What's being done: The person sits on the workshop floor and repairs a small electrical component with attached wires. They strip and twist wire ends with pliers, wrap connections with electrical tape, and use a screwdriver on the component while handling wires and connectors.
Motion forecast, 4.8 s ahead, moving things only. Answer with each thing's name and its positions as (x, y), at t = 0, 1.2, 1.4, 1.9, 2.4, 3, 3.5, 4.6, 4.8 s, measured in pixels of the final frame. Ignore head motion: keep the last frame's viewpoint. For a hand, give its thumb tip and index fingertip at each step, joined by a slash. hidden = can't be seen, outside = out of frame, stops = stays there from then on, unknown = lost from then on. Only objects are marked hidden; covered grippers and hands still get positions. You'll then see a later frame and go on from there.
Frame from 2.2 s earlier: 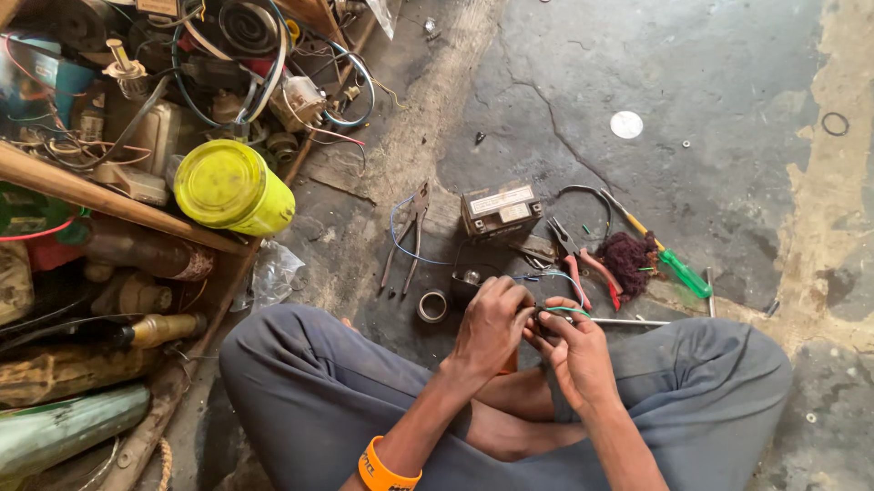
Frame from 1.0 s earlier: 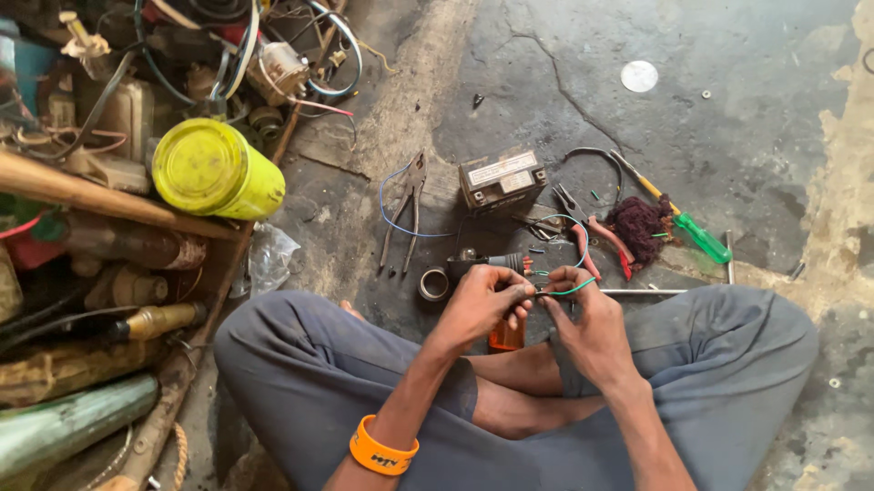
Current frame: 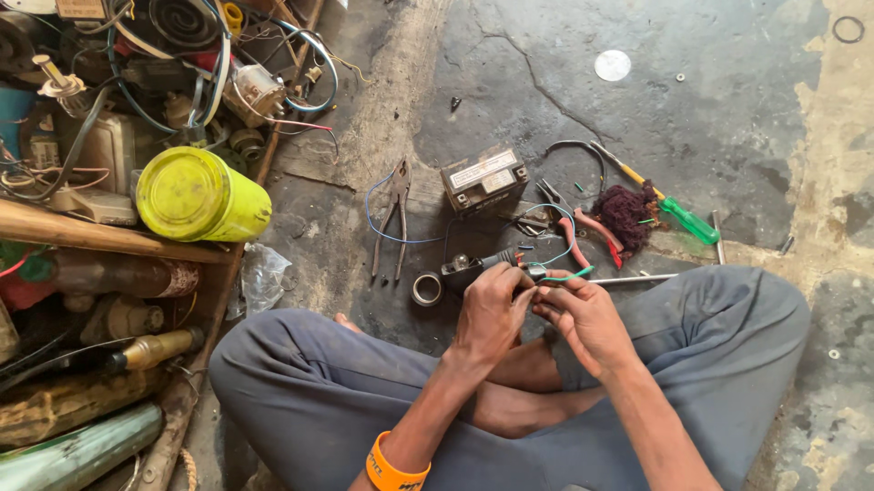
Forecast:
green wire: (571, 277) (573, 284) (572, 283) (561, 272) (538, 270) (539, 274) (540, 279) (555, 310) (548, 313)
blue wire lead: hidden hidden hidden (506, 287) (523, 294) (505, 295) hidden hidden hidden
left hand: (534, 291)/(526, 287) (534, 288)/(532, 283) (527, 290)/(526, 285) (530, 283)/(521, 281) (532, 298)/(523, 286) (530, 284)/(526, 270) (528, 279)/(510, 270) (540, 295)/(540, 289) (535, 299)/(528, 290)

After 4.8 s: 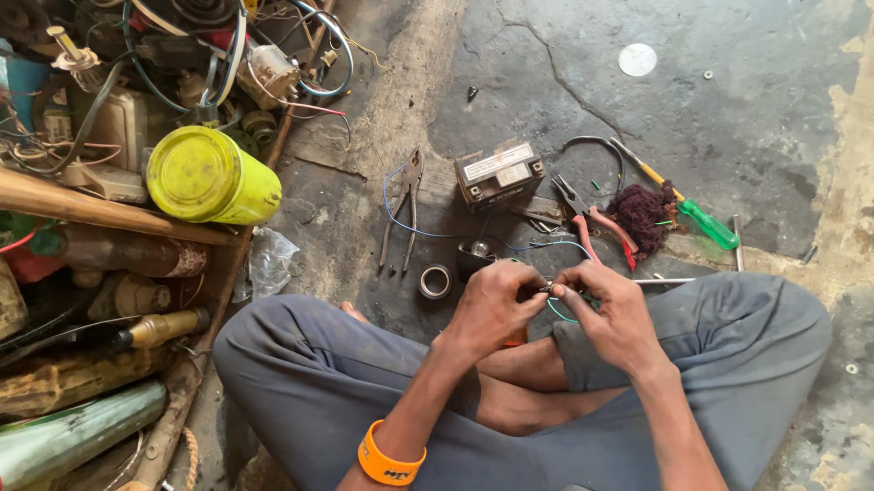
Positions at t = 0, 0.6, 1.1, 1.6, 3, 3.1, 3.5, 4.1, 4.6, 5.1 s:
green wire: (559, 311) (553, 300) (563, 306) (564, 315) (554, 298) (556, 307) (583, 298) (569, 305) (555, 303) (552, 306)
blue wire lead: hidden (521, 289) hidden hidden hidden hidden hidden hidden (524, 264) (492, 251)
left hand: (546, 296)/(539, 287) (523, 288)/(523, 262) (528, 289)/(528, 274) (533, 287)/(528, 281) (533, 289)/(532, 271) (537, 288)/(538, 272) (530, 285)/(528, 267) (535, 292)/(535, 285) (517, 255)/(511, 270) (533, 272)/(537, 276)
right hand: (559, 292)/(561, 285) (557, 298)/(558, 296) (543, 308)/(541, 298) (536, 308)/(535, 304) (570, 286)/(553, 295) (561, 290)/(549, 297) (557, 300)/(553, 297) (544, 307)/(537, 304) (549, 286)/(547, 283) (559, 285)/(553, 279)

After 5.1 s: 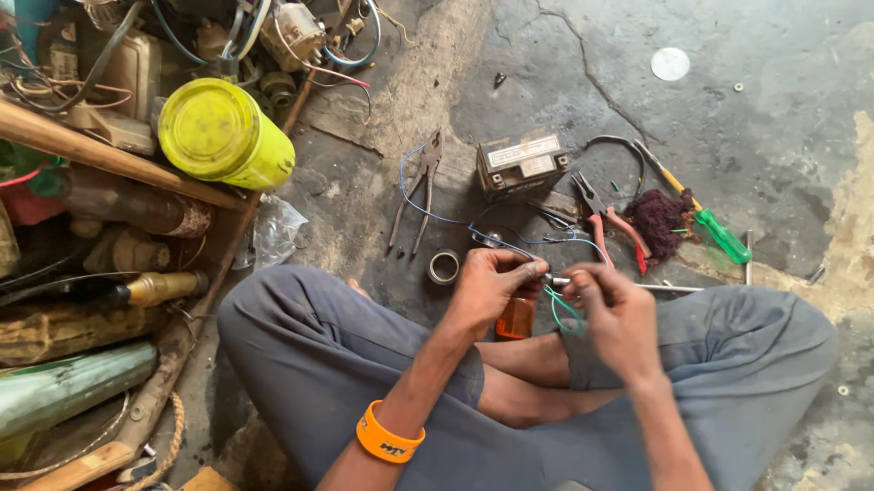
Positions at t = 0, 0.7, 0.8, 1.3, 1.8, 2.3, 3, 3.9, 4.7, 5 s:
green wire: (559, 303) (547, 310) (551, 298) (546, 301) (558, 310) (555, 301) (569, 296) (539, 313) (551, 302) (545, 309)
blue wire lead: (503, 243) (533, 225) (530, 224) (550, 218) (517, 224) (489, 237) (545, 205) (524, 210) (583, 203) (534, 211)
left hand: (542, 267)/(545, 272) (557, 259)/(569, 265) (555, 256)/(563, 259) (555, 248)/(563, 251) (550, 272)/(550, 260) (548, 261)/(538, 254) (556, 266)/(531, 269) (560, 280)/(551, 263) (561, 258)/(583, 242) (569, 279)/(578, 262)
right hand: (568, 282)/(562, 276) (557, 276)/(546, 276) (556, 274)/(556, 290) (551, 286)/(564, 305) (557, 285)/(569, 295) (564, 282)/(554, 291) (574, 281)/(558, 300) (578, 290)/(569, 301) (597, 278)/(578, 292) (589, 287)/(578, 301)

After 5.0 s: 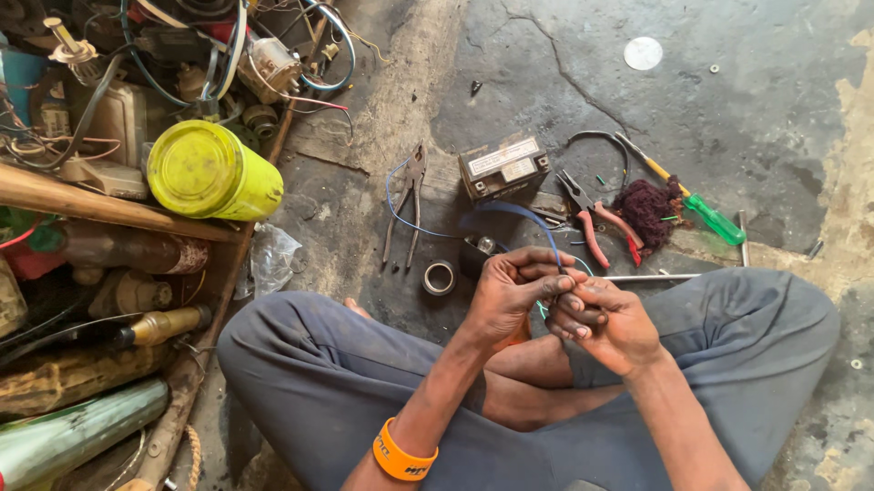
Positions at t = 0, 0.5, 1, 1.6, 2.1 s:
black turn signal housing: (479, 252) (479, 252) (479, 252) (518, 259) (580, 295)
green wire: (542, 310) (554, 303) (470, 259) (464, 272) (621, 357)
long thin blue wire: (404, 222) (404, 222) (404, 222) (431, 200) outside
blue wire lead: (523, 213) (478, 239) (401, 160) (323, 259) (487, 282)
left hand: (562, 278)/(569, 259) (553, 270)/(544, 253) (418, 203)/(432, 202) (233, 220)/(250, 203) (328, 264)/(349, 256)
right hand: (584, 283)/(574, 298) (591, 285)/(578, 275) (652, 255)/(645, 241) (720, 265)/(689, 268) (854, 312)/(836, 300)

